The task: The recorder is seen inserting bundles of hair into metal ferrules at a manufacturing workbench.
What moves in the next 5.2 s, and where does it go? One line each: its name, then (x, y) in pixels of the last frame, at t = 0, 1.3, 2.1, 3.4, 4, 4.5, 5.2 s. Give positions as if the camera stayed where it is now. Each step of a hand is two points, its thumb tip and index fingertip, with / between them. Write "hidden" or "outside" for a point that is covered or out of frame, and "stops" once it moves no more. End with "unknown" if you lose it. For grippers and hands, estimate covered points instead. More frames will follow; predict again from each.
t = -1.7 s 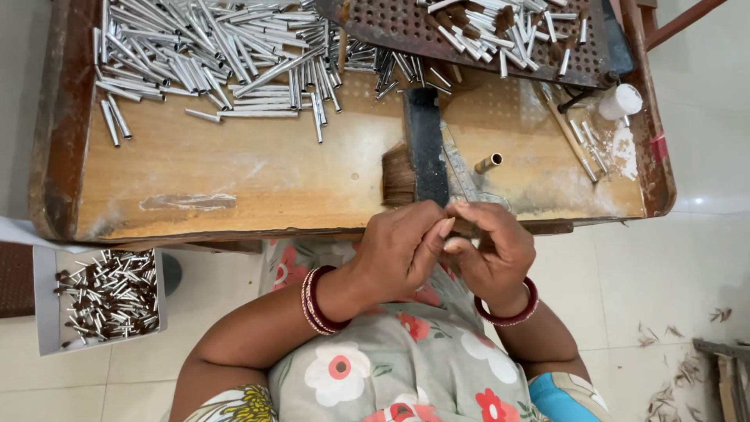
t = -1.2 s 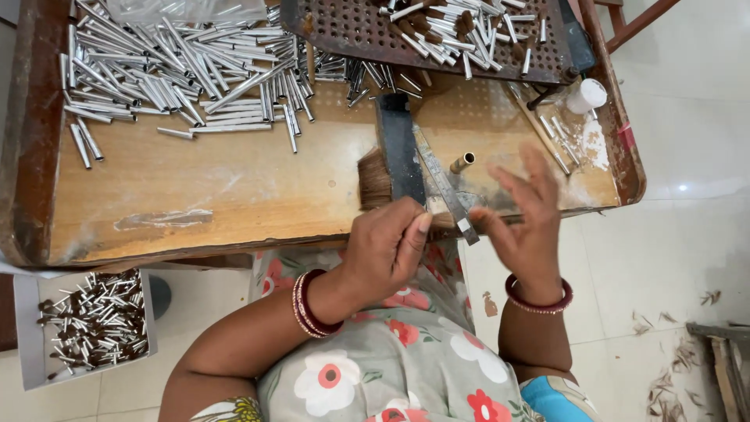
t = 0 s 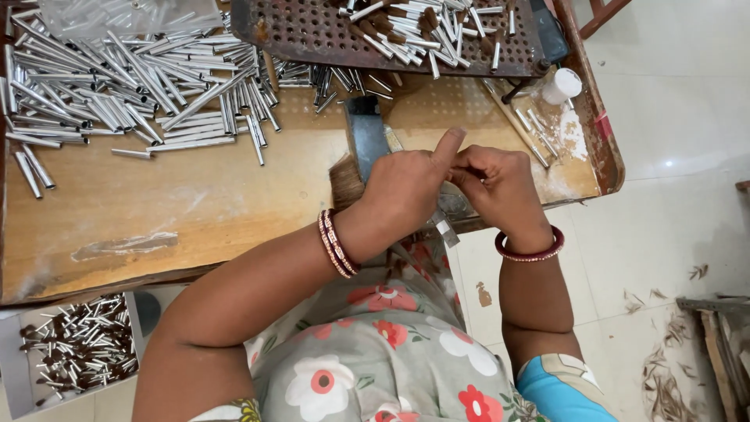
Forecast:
brass tube mould: hidden (445, 173) (438, 174) (423, 179) stops
short silver ferrule: (131, 154) (131, 154) (131, 154) (131, 154) (152, 175) (211, 166) (253, 194)
small tuft of brown hair: (451, 173) hidden hidden (414, 246) (452, 222) hidden hidden
left hand: (432, 181)/(454, 127) (317, 197)/(309, 198) (318, 202)/(308, 201) (393, 224)/(388, 219) (149, 173)/(141, 169) (203, 171)/(194, 165) (120, 125)/(138, 123)
right hand: (449, 175)/(453, 166) (429, 179)/(445, 174) (443, 162)/(450, 158) (434, 230)/(437, 229) (463, 222)/(466, 210) (457, 224)/(463, 213) (452, 224)/(459, 214)

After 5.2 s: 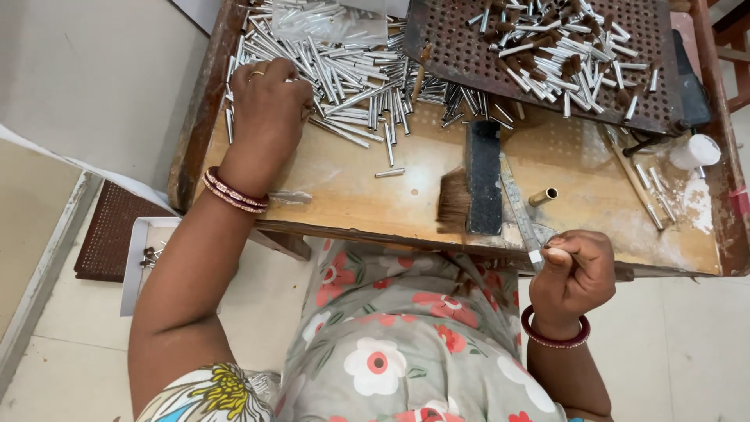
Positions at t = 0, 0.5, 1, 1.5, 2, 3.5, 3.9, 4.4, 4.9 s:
thin wooden push rod: (635, 182) (635, 182) (635, 182) (635, 182) (635, 182) (635, 182) (599, 177) (488, 236) (567, 201)
short silver ferrule: hidden hidden (493, 235) (499, 259) (491, 255) (484, 220) (439, 197) (446, 203) (472, 226)
small tuft of brown hair: hidden hidden hidden (515, 264) (516, 262) hidden hidden hidden (458, 215)
left hand: (296, 99)/(308, 101) (310, 74)/(302, 68) (468, 240)/(486, 225) (480, 262)/(495, 245) (472, 257)/(488, 245) (483, 231)/(484, 221) (439, 204)/(439, 196) (444, 207)/(446, 201) (465, 231)/(472, 221)
right hand: (552, 249)/(558, 246) (555, 249)/(561, 246) (538, 255)/(533, 247) (522, 263)/(521, 259) (493, 297)/(523, 233) (554, 209)/(571, 202) (611, 200)/(621, 200) (516, 260)/(524, 259) (564, 229)/(577, 215)

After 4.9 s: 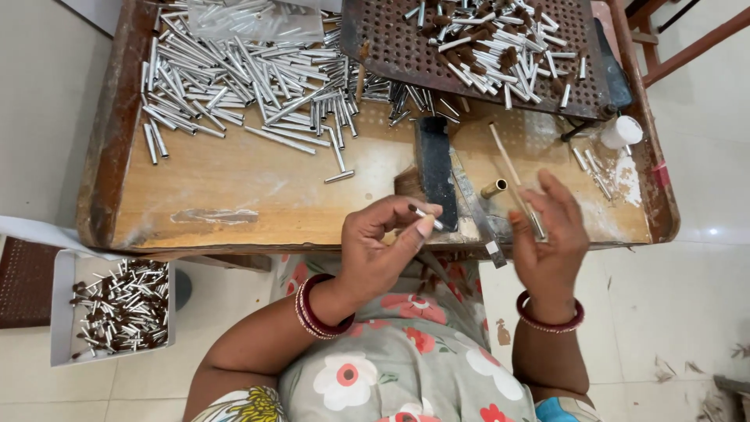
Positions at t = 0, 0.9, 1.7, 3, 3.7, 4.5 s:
thin wooden push rod: (516, 179) (556, 158) stops
short silver ferrule: (429, 218) (451, 263) (505, 256) (452, 241) hidden hidden
small tuft of brown hair: (414, 209) (440, 252) (503, 238) (443, 235) hidden hidden
left hand: (423, 224)/(428, 212) (432, 238)/(439, 246) (462, 299)/(458, 268) (448, 247)/(446, 233) (434, 237)/(420, 155) (400, 223)/(399, 202)
right hand: (517, 207)/(526, 191) (454, 277)/(463, 262) (508, 263)/(514, 255) (454, 258)/(456, 247) (443, 222)/(449, 203) (412, 207)/(417, 206)

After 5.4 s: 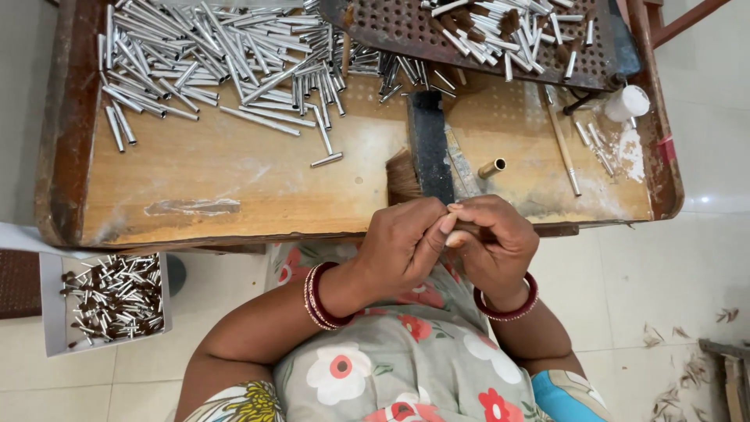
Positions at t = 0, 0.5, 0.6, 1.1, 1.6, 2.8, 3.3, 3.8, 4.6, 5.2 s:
brass tube mould: (491, 169) (491, 169) (491, 169) (492, 162) hidden (513, 165) (503, 161) (496, 167) (497, 160) (497, 160)
small tuft of brown hair: (465, 226) (477, 213) (490, 221) (496, 196) (500, 177) hidden hidden hidden (499, 218) (506, 215)
left hand: (451, 220)/(441, 227) (462, 207)/(456, 219) (475, 214)/(467, 225) (497, 189)/(506, 118) (472, 187)/(510, 132) (395, 165)/(389, 168) (393, 164)/(385, 168) (400, 174)/(392, 171) (484, 214)/(478, 222) (337, 151)/(326, 135)
right hand: (449, 236)/(460, 212) (475, 212)/(505, 177) (482, 242)/(488, 203) (521, 161)/(518, 160) (501, 174)/(501, 167) (490, 168)/(506, 163) (481, 169)/(500, 166) (505, 154)/(509, 158) (490, 232)/(496, 203) (518, 213)/(520, 205)

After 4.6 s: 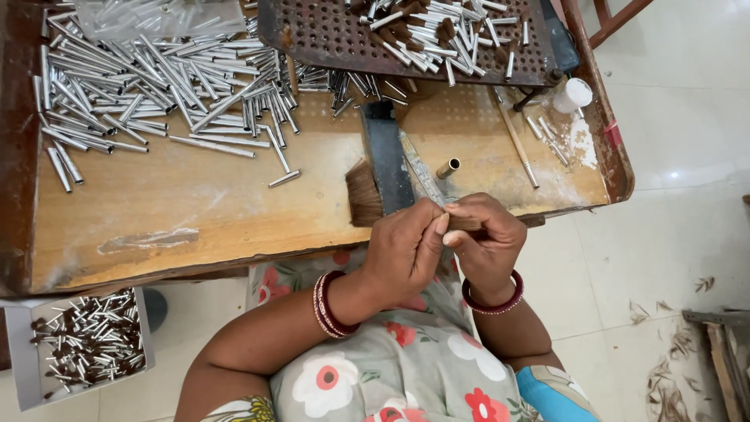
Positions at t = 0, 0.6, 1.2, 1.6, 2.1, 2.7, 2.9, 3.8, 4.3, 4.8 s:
thin wooden push rod: (517, 141) (517, 141) (517, 141) (517, 141) (517, 141) (517, 141) (517, 141) (517, 141) (517, 141) (479, 183)
short silver ferrule: hidden hidden hidden hidden (406, 194) (429, 232) (428, 236) (423, 236) (382, 203) (356, 179)
small tuft of brown hair: (463, 222) (470, 217) hidden hidden hidden (444, 231) (443, 236) hidden hidden hidden
left hand: (446, 219)/(443, 227) (302, 172)/(288, 158) (304, 157)/(296, 127) (363, 107)/(362, 112) (399, 201)/(404, 175) (423, 240)/(423, 224) (420, 239)/(420, 222) (415, 244)/(417, 229) (386, 212)/(385, 203) (354, 188)/(356, 178)
right hand: (455, 236)/(460, 206) (479, 215)/(483, 205) (491, 205)/(493, 197) (494, 207)/(496, 201) (470, 210)/(467, 203) (447, 232)/(450, 225) (440, 239)/(450, 227) (440, 288)/(444, 214) (509, 145)/(516, 137) (501, 197)/(508, 192)

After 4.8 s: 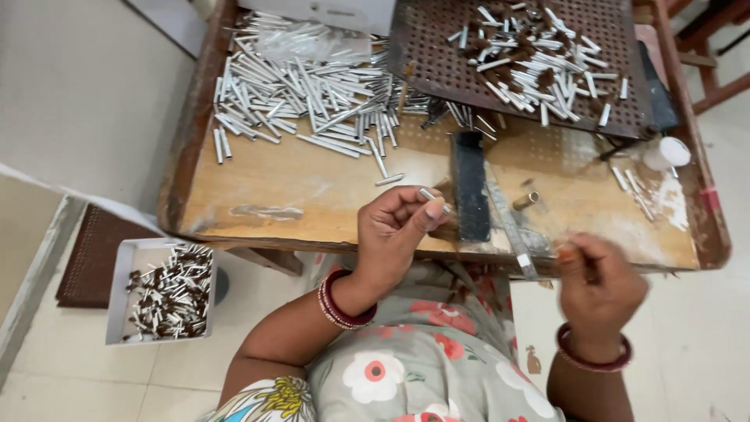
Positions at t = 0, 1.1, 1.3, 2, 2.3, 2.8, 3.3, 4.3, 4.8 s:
thin wooden push rod: (551, 220) (572, 179) stops
short silver ferrule: (435, 200) (482, 264) (489, 271) (480, 275) (493, 272) (503, 286) (490, 287) (547, 281) (533, 296)
small tuft of brown hair: hidden (474, 262) (473, 261) (470, 260) (488, 258) (494, 268) (512, 267) (541, 266) (526, 282)
left hand: (432, 207)/(434, 200) (493, 275)/(483, 259) (477, 259)/(481, 251) (468, 244)/(466, 254) (491, 281)/(487, 277) (495, 286)/(492, 282) (483, 262)/(482, 268) (495, 323)/(484, 302) (486, 320)/(479, 302)
right hand: (564, 242)/(572, 240) (479, 283)/(486, 260) (484, 286)/(489, 268) (482, 286)/(490, 281) (488, 288)/(495, 278) (490, 299)/(497, 279) (488, 295)/(497, 285) (544, 288)/(552, 284) (538, 302)/(538, 293)

